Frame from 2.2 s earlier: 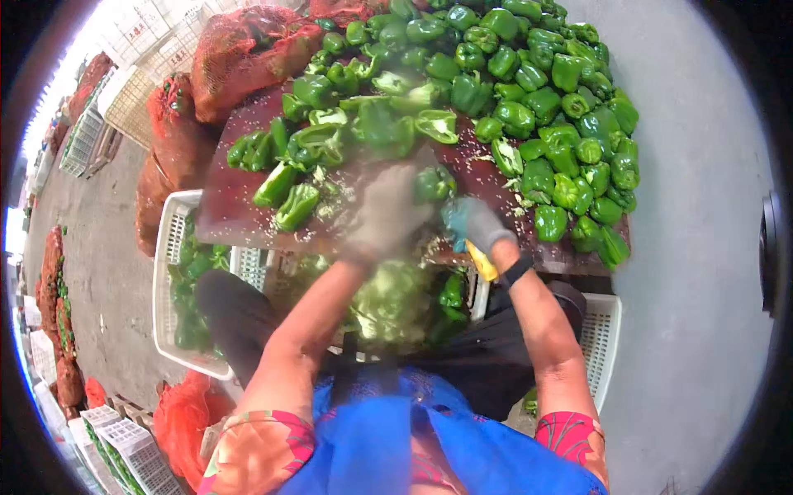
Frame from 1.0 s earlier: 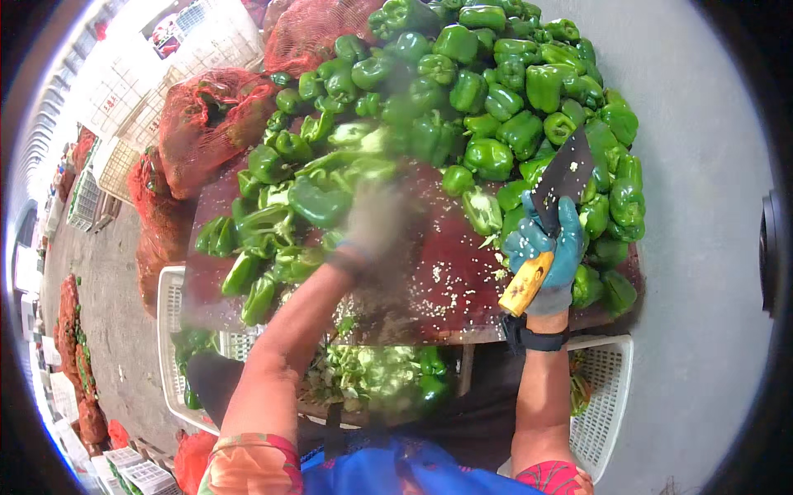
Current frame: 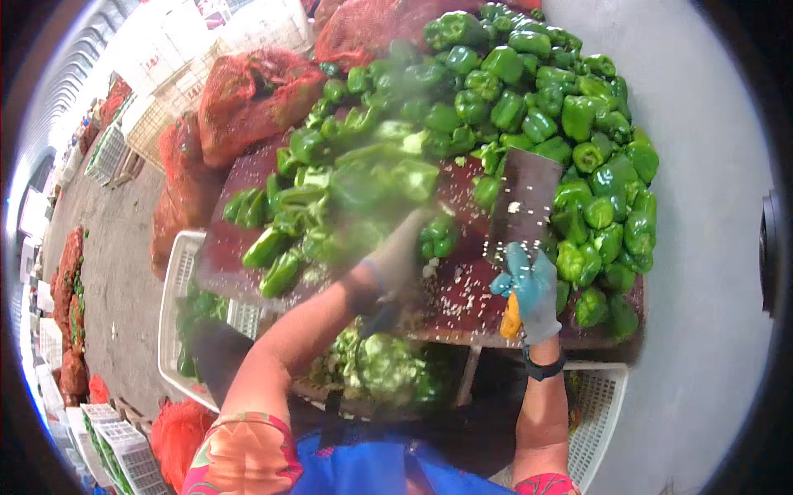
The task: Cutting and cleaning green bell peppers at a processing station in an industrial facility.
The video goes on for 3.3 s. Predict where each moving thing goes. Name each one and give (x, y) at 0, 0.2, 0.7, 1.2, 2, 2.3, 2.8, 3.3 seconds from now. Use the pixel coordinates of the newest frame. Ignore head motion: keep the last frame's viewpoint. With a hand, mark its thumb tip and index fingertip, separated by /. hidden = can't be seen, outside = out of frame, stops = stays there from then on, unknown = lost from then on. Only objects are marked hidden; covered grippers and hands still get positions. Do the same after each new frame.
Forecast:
cleaver with yellow handle: (520, 229) (471, 255) (480, 245) (462, 251) (455, 248) (541, 231) (560, 234) (473, 259)
small green bell pepper: (487, 192) (487, 192) (487, 192) (487, 192) (487, 192) (487, 192) (473, 199) (441, 249)
left hand: (432, 267)/(443, 217) (424, 269)/(442, 226) (437, 252)/(429, 207) (433, 251)/(423, 220) (413, 248)/(425, 216) (419, 223)/(420, 199) (470, 214)/(474, 193) (447, 264)/(441, 234)
right hand: (514, 250)/(505, 258) (465, 277)/(472, 277) (473, 261)/(481, 261) (452, 268)/(460, 270) (451, 258)/(450, 262) (533, 238)/(523, 240) (557, 235)/(548, 234) (468, 276)/(474, 281)

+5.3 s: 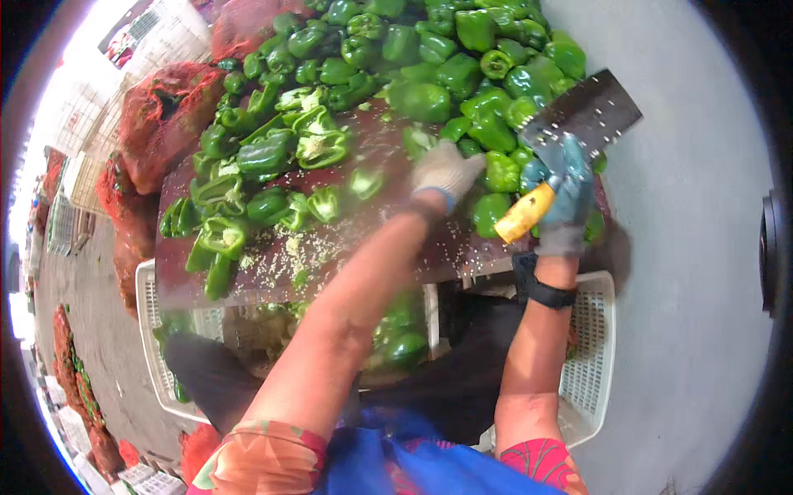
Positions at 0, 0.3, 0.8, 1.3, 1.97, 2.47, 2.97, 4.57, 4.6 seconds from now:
cleaver with yellow handle: (567, 142) (568, 144) (548, 140) (556, 142) (444, 163) (391, 208) (387, 195) (507, 141) (486, 152)
dark green bell pepper: (470, 151) (469, 154) (469, 160) (468, 165) (336, 192) (333, 211) (306, 211) hidden hidden
glossy green bell pepper: (491, 214) (491, 214) (491, 214) (491, 214) (491, 214) (491, 214) (491, 214) (371, 202) (372, 203)
left hand: (483, 159)/(463, 162) (502, 169)/(477, 165) (496, 167)/(471, 166) (492, 181)/(465, 166) (365, 194)/(349, 167) (372, 212)/(353, 183) (346, 206)/(323, 178) (385, 219)/(371, 192) (381, 219)/(367, 194)
right hand: (554, 146)/(553, 133) (562, 157)/(564, 133) (558, 133)/(536, 132) (573, 135)/(536, 115) (444, 190)/(444, 190) (394, 230)/(394, 230) (385, 210)/(379, 217) (501, 190)/(497, 181) (483, 191)/(475, 185)

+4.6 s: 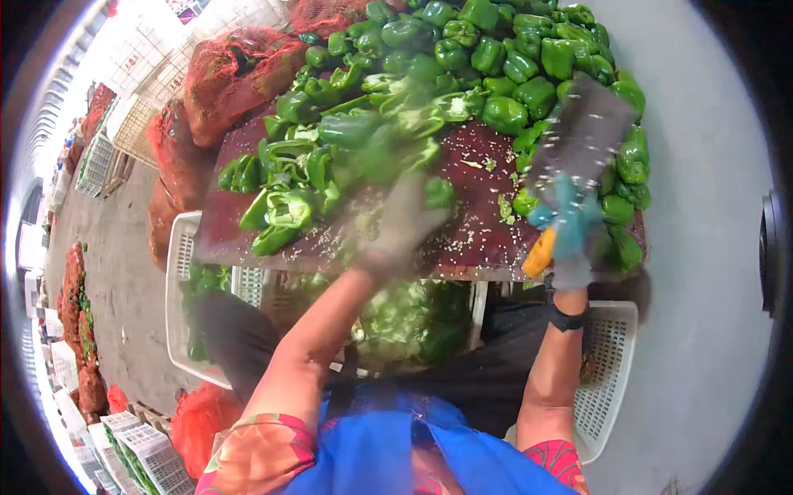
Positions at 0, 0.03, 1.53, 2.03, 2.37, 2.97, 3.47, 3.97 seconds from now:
cleaver with yellow handle: (570, 161) (552, 167) (456, 206) (469, 194) (491, 147) (633, 179) (635, 183) (570, 159)
green bell pepper: (537, 163) (537, 163) (537, 163) (537, 163) (537, 163) (537, 163) (526, 141) (474, 177)
left hand: (448, 212)/(438, 185) (443, 212)/(433, 186) (446, 212)/(455, 190) (415, 204)/(413, 189) (472, 213)/(473, 187) (472, 186)/(478, 169) (532, 170)/(534, 155) (471, 198)/(461, 161)
right hand: (560, 202)/(556, 195) (545, 201)/(537, 194) (450, 211)/(450, 212) (457, 199)/(449, 200) (479, 176)/(474, 171) (622, 179)/(623, 169) (609, 182)/(625, 174) (562, 172)/(556, 170)

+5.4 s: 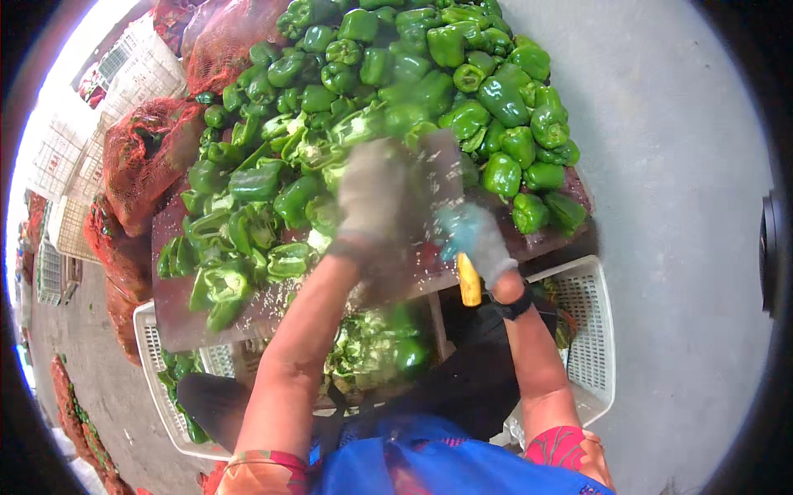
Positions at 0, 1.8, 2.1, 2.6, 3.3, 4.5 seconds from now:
cleaver with yellow handle: (446, 198) (423, 200) (422, 211) (491, 153) (524, 142) (501, 162)
green bell pepper: (502, 174) (502, 174) (502, 174) hidden hidden (423, 202)
left hand: (395, 164)/(381, 148) (403, 224)/(390, 193) (404, 221)/(392, 192) (411, 207)/(404, 186) (419, 137)/(408, 126) (413, 221)/(405, 187)
right hand: (435, 221)/(432, 216) (430, 222)/(436, 218) (418, 225)/(431, 226) (487, 156)/(472, 150) (527, 135)/(517, 139) (492, 180)/(485, 166)

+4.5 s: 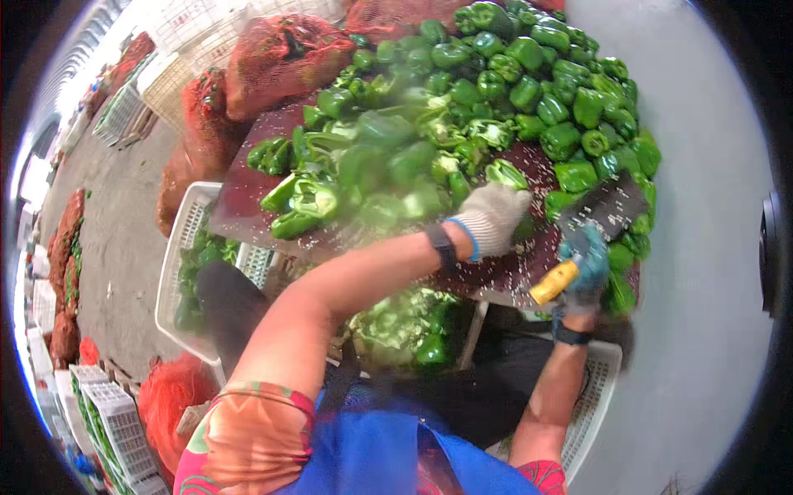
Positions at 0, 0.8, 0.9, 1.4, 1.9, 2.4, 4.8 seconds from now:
cleaver with yellow handle: (595, 226) (543, 244) (536, 240) (514, 243) (521, 243) (516, 218) (548, 233)
green bell pepper: (520, 226) (488, 231) (488, 232) (484, 233) (465, 221) hidden hidden
left hand: (505, 238)/(513, 208) (482, 241)/(487, 210) (482, 245)/(487, 205) (480, 252)/(483, 208) (479, 249)/(473, 216) (461, 203)/(431, 170) (371, 266)/(376, 245)
right hand: (582, 237)/(580, 224) (535, 252)/(530, 254) (524, 257)/(524, 255) (508, 261)/(508, 261) (503, 264)/(502, 259) (498, 226)/(496, 221) (540, 223)/(532, 217)

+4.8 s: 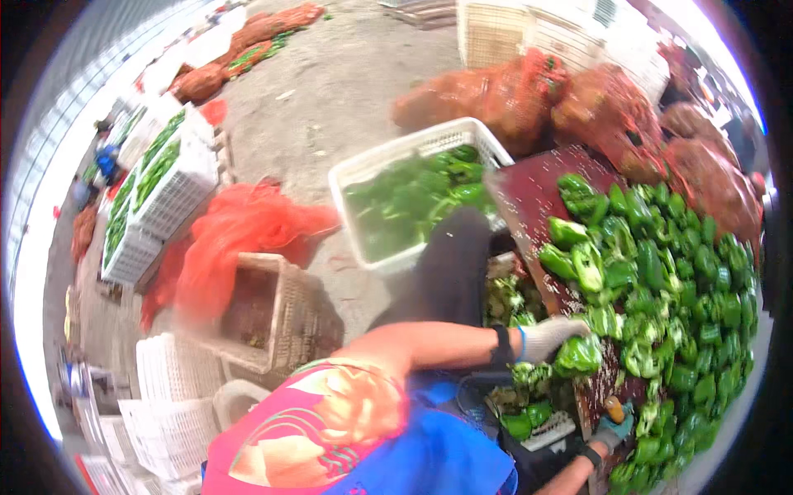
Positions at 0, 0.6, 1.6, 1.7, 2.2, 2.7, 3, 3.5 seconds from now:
cleaver with yellow handle: (622, 423) (630, 380) (649, 399) stops
large green pepper half: (577, 356) (593, 336) (616, 355) (619, 362) (602, 354) (580, 350) (586, 348) hidden
left hand: (575, 350)/(589, 342) (591, 334)/(605, 331) (624, 351)/(628, 343) (622, 364)/(631, 352) (622, 333)/(636, 314) (568, 359)/(573, 337) (585, 349)/(589, 333) (575, 366)/(598, 355)
right hand: (628, 414)/(628, 405) (636, 381)/(630, 375) (619, 368)/(628, 342) (622, 368)/(627, 340) (622, 353)/(621, 340) (579, 340)/(579, 342) (589, 330)/(584, 346) (608, 336)/(610, 340)

